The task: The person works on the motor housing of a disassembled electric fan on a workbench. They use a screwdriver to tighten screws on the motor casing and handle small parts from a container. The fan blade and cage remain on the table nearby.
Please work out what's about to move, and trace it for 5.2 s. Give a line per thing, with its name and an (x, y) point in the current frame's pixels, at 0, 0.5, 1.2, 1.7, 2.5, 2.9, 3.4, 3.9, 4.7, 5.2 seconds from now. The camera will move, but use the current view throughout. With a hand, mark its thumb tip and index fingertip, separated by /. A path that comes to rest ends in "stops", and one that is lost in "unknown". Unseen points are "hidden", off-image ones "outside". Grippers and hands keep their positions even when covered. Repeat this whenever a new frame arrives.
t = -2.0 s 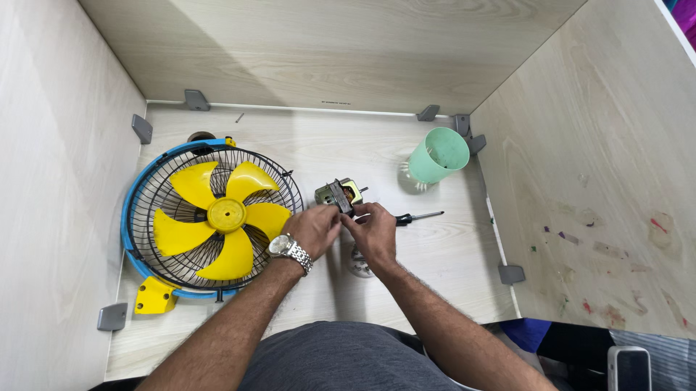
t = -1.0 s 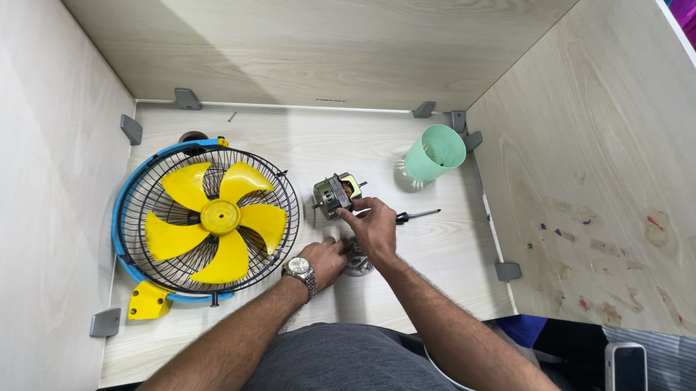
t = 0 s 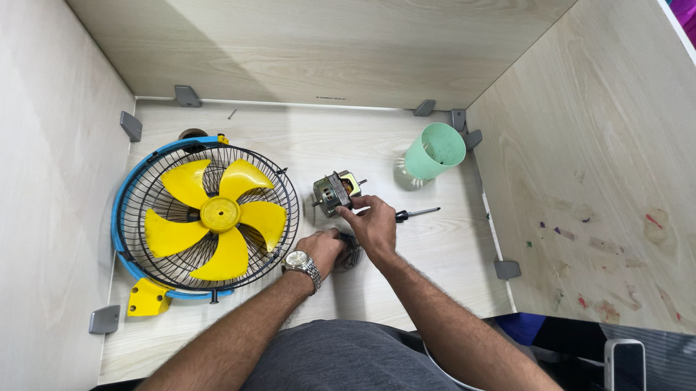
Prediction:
left hand: (332, 255)/(335, 248) (332, 267)/(335, 258) (323, 259)/(324, 254) (335, 253)/(333, 247) (327, 204)/(329, 204) stops

